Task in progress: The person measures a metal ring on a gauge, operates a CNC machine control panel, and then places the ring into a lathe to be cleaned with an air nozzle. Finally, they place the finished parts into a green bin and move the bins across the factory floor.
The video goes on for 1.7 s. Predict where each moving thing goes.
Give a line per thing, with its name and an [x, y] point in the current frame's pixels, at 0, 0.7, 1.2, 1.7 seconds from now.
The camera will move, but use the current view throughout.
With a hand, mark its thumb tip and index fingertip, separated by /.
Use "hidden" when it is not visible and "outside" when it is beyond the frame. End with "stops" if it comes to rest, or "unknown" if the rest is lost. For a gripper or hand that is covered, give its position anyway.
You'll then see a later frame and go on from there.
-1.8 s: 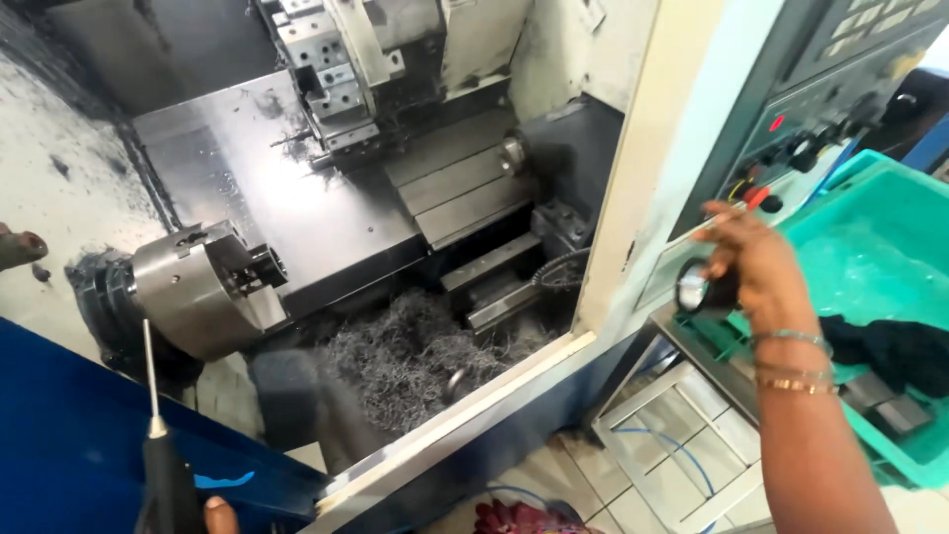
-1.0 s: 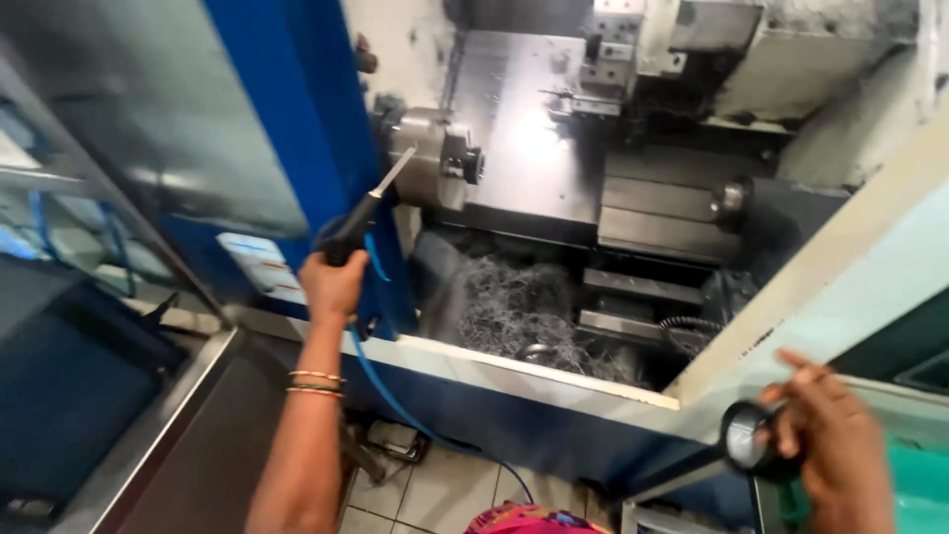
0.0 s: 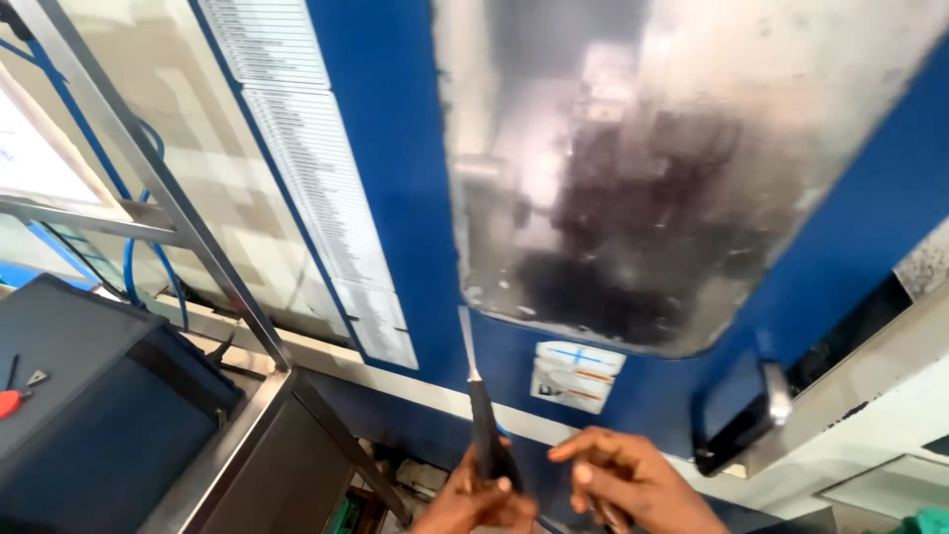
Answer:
black metal ring: [608, 515] [474, 513] [494, 388] [492, 409]
black air gun with blue hose: [488, 433] [528, 419] [617, 474] [688, 518]
left hand: [509, 480]/[505, 443] [515, 467]/[546, 423] [513, 359]/[509, 343] [526, 371]/[536, 367]
right hand: [577, 465]/[558, 456] [540, 474]/[545, 397] unknown

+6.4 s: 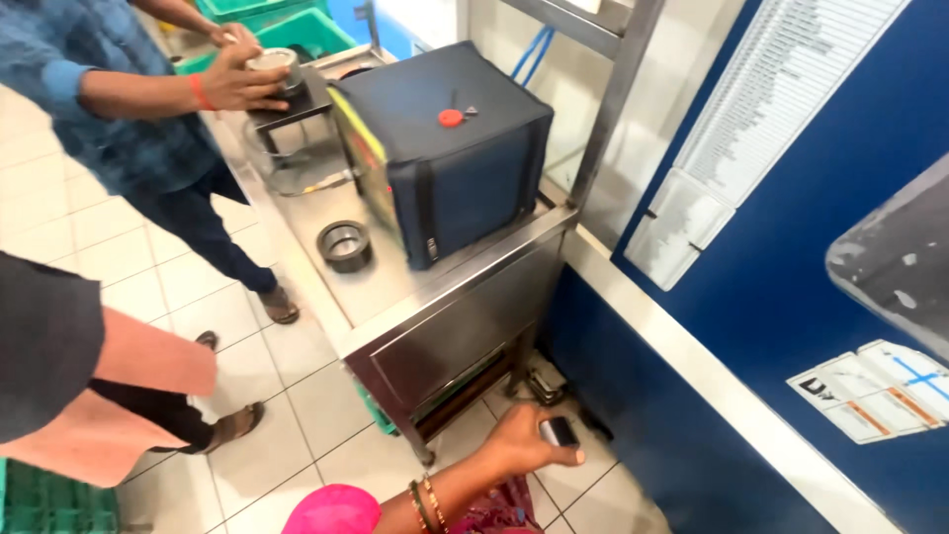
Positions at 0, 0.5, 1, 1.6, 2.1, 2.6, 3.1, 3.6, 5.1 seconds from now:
black metal ring: [559, 433] [497, 442] [271, 393] [209, 343] [272, 272] [313, 248] [394, 277] [403, 286] [398, 279]
left hand: [578, 462]/[563, 436] [512, 476]/[507, 435] [286, 376]/[277, 393] [208, 303]/[239, 312] [256, 258]/[265, 272] [218, 259]/[217, 270] [211, 286]/[215, 292] [304, 164]/[315, 179] [223, 275]/[230, 278]

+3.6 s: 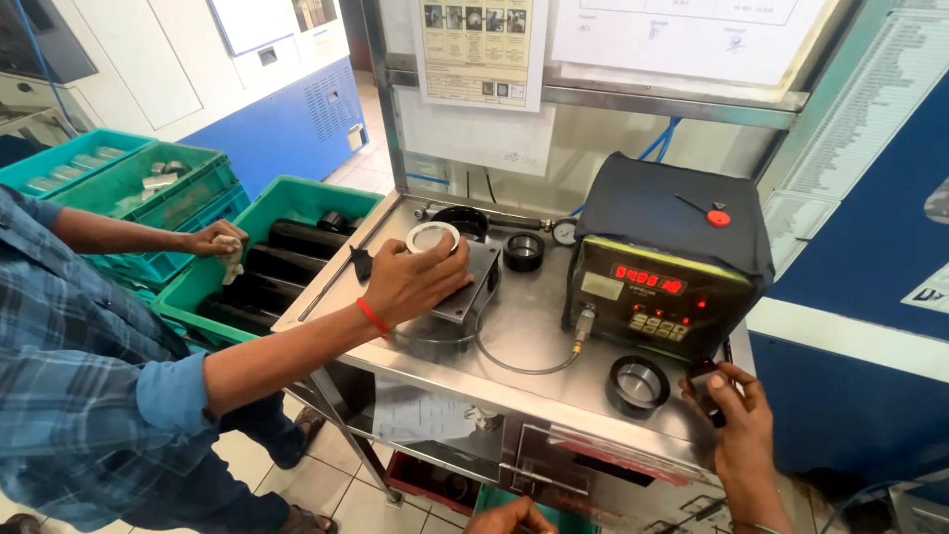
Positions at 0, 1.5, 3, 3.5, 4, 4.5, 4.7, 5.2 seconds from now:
black metal ring: [712, 395] [697, 391] [697, 397] [696, 393] [722, 393] [515, 309] [461, 247] [439, 227]
left hand: [461, 336]/[481, 346] [532, 509]/[520, 508] [534, 526]/[521, 529] [525, 528]/[511, 528] outside [364, 411]/[361, 400] [353, 299]/[348, 290] [409, 262]/[413, 267]
right hand: [717, 378]/[720, 368] [696, 375]/[704, 365] [689, 375]/[701, 363] [695, 374]/[703, 362] [729, 383]/[726, 363] [509, 322]/[525, 264] [443, 267]/[468, 214] [419, 245]/[446, 199]

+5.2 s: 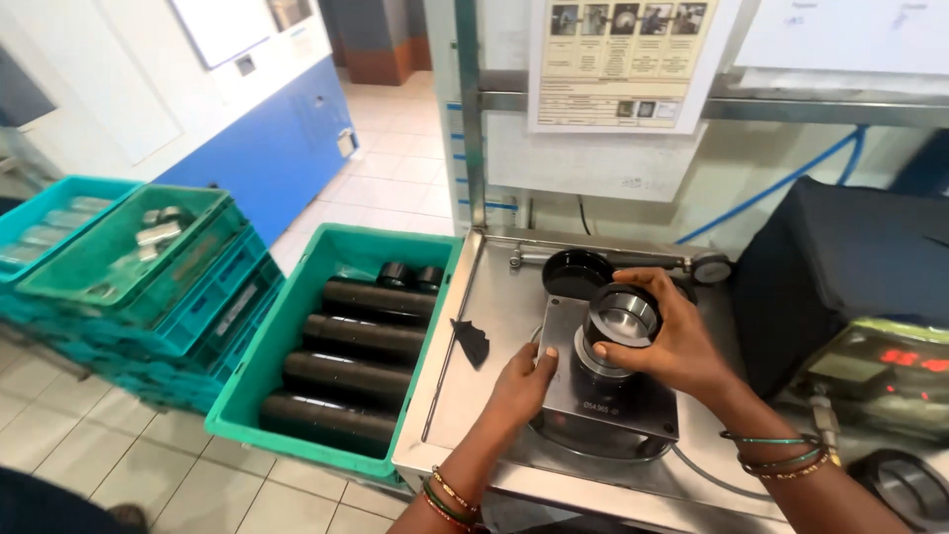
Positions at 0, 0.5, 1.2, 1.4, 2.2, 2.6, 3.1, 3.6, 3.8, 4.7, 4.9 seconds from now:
black metal ring: [623, 319] [611, 325] [617, 328] [624, 330] [643, 300] [640, 299] [614, 324] [608, 333] stops
left hand: [554, 350]/[545, 347] [557, 350]/[554, 350] [552, 337]/[536, 319] [612, 313]/[594, 322] [639, 311]/[624, 263] [590, 318]/[579, 258] [558, 341]/[563, 355] [554, 340]/[562, 351] [554, 338]/[556, 342] [556, 336]/[564, 356] [557, 339]/[563, 356]
right hand: [600, 347]/[621, 277] [581, 341]/[621, 293] [604, 352]/[640, 293] [629, 321]/[642, 336] [650, 266]/[613, 281] [614, 324]/[643, 263] [591, 347]/[622, 290] [576, 347]/[621, 301] [575, 349]/[630, 292] [594, 383]/[612, 288] [583, 366]/[616, 289]

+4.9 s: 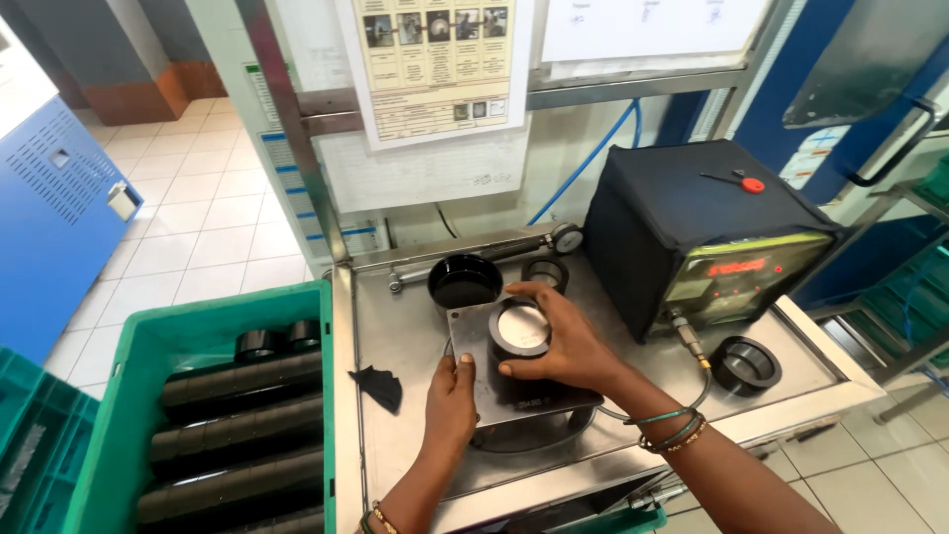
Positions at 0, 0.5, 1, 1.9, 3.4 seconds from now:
black metal ring: [520, 332] [427, 372] [254, 430] [370, 427] [224, 354]
left hand: [466, 354]/[476, 367] [443, 406]/[419, 342] [223, 426]/[247, 408] [373, 458]/[356, 395] [245, 335]/[208, 335]
right hand: [506, 374]/[509, 288] [421, 379]/[399, 308] [372, 400]/[377, 388] [389, 361]/[377, 365] [363, 401]/[365, 380]

